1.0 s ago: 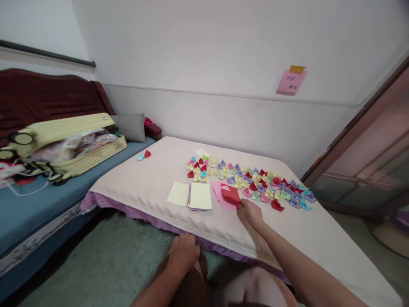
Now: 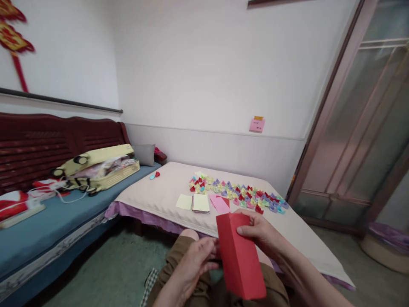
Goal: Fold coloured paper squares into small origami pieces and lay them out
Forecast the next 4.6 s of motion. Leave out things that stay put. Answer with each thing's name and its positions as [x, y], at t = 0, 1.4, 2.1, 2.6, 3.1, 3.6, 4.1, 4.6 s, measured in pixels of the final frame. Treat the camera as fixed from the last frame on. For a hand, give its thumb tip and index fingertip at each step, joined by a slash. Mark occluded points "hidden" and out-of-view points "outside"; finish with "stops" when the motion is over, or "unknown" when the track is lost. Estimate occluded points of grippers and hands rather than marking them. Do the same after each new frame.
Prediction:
red origami paper: [240, 254] [216, 239] [214, 241] [218, 245] [217, 239] stops
left hand: [214, 242]/[224, 245] [205, 244]/[191, 227] [208, 252]/[210, 245] [212, 257]/[214, 248] [214, 256]/[219, 251] [215, 259]/[215, 250] [213, 257]/[213, 247] [209, 245]/[205, 238]
right hand: [237, 231]/[234, 225] [228, 244]/[234, 226] [230, 246]/[232, 224] [229, 263]/[223, 259] [225, 247]/[233, 252] [224, 246]/[233, 251] [225, 243]/[231, 239] [220, 251]/[227, 232]

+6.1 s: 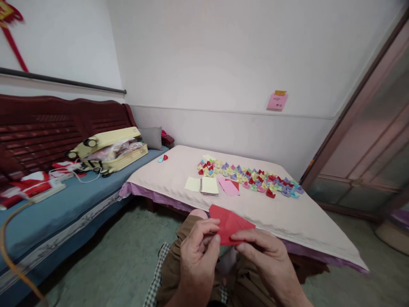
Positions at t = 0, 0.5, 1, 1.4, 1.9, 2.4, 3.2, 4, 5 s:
red origami paper: [229, 225] [228, 225] [229, 225] [229, 227] [230, 230] [228, 232] [230, 237] [237, 243] [237, 241]
left hand: [216, 235]/[221, 232] [218, 239]/[222, 228] [221, 240]/[221, 229] [232, 240]/[218, 219] [235, 241]/[224, 220] [232, 242]/[220, 221] [220, 232]/[218, 226] [221, 241]/[220, 228] [215, 235]/[223, 239]
right hand: [235, 244]/[232, 239] [231, 230]/[239, 234] [231, 229]/[239, 227] [232, 231]/[242, 213] [247, 236]/[250, 221] [249, 239]/[245, 232] [243, 239]/[245, 236] [250, 243]/[249, 242] [253, 243]/[248, 247]

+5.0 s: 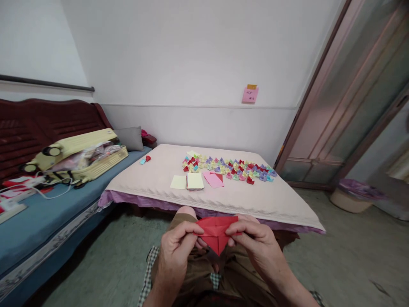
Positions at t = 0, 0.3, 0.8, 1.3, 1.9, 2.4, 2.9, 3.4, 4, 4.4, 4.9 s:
red origami paper: [217, 233] [214, 232] [215, 229] [216, 230] [216, 241] [214, 235] [213, 232] [211, 232] [212, 235] [211, 233] [211, 230]
left hand: [196, 230]/[204, 233] [200, 231]/[198, 235] [200, 230]/[199, 223] [202, 231]/[206, 233] [209, 236]/[209, 237] [210, 235]/[200, 215] [211, 234]/[212, 235] [207, 230]/[215, 232] [212, 231]/[217, 234] [213, 234]/[219, 230] [213, 233]/[218, 233]
right hand: [231, 232]/[226, 236] [228, 230]/[228, 243] [229, 230]/[225, 222] [230, 228]/[230, 233] [221, 236]/[221, 238] [220, 234]/[218, 238] [222, 231]/[218, 229] [219, 234]/[213, 232] [219, 231]/[214, 231] [220, 231]/[213, 227] [218, 230]/[211, 230]

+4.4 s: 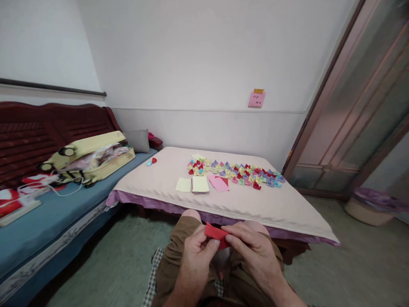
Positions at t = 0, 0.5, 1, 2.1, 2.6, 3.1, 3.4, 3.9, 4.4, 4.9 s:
red origami paper: [219, 236] [218, 234] [222, 237] [209, 245] [211, 249] [220, 238] [217, 246] [215, 242] [212, 238] [212, 237]
left hand: [220, 238]/[226, 234] [220, 237]/[225, 238] [221, 239]/[226, 243] [204, 224]/[204, 232] [207, 228]/[204, 239] [215, 229]/[215, 231] [215, 234]/[214, 237] [204, 233]/[203, 227] [204, 230]/[209, 233] [209, 233]/[211, 235]
right hand: [227, 235]/[220, 230] [225, 234]/[218, 234] [225, 237]/[216, 235] [220, 250]/[213, 238] [224, 253]/[215, 257] [224, 235]/[223, 231] [219, 244]/[218, 241] [219, 241]/[215, 239] [220, 242]/[213, 238] [219, 244]/[211, 239]

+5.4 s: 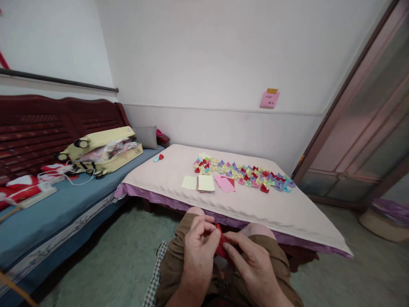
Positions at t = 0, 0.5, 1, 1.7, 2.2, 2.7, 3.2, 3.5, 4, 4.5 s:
red origami paper: [220, 242] [232, 259] [231, 262] [234, 264] [236, 265] [230, 258] [229, 235] [224, 235] [219, 233] [218, 233]
left hand: [217, 229]/[220, 237] [224, 235]/[222, 232] [221, 238]/[225, 241] [222, 236]/[226, 246] [228, 235]/[227, 243] [223, 230]/[218, 242] [220, 226]/[221, 235] [216, 235]/[220, 233] [215, 231]/[218, 229] [213, 228]/[218, 231]
right hand: [226, 244]/[220, 240] [234, 252]/[230, 247] [232, 253]/[229, 247] [235, 257]/[232, 247] [232, 253]/[231, 240] [234, 253]/[227, 247] [234, 234]/[232, 238] [226, 237]/[225, 241] [224, 240]/[220, 243] [223, 243]/[215, 241]

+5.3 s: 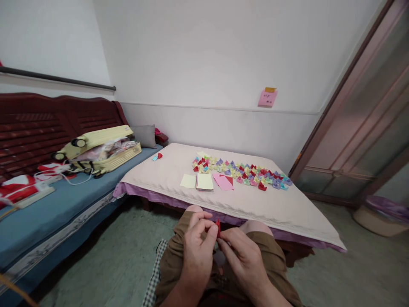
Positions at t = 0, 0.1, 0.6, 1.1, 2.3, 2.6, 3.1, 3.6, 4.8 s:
red origami paper: [218, 231] [218, 236] [226, 250] [227, 257] [230, 257] [224, 248] [229, 237] [227, 236] [227, 251]
left hand: [213, 224]/[219, 233] [216, 225]/[220, 235] [216, 224]/[217, 221] [219, 233]/[222, 232] [222, 228]/[224, 238] [220, 227]/[217, 233] [215, 225]/[210, 218] [210, 223]/[215, 222] [224, 236]/[228, 232]
right hand: [221, 239]/[215, 242] [221, 238]/[219, 248] [228, 245]/[228, 250] [228, 253]/[227, 256] [229, 250]/[231, 252] [229, 251]/[230, 252] [247, 237]/[246, 230] [252, 243]/[236, 241] [234, 239]/[233, 245]

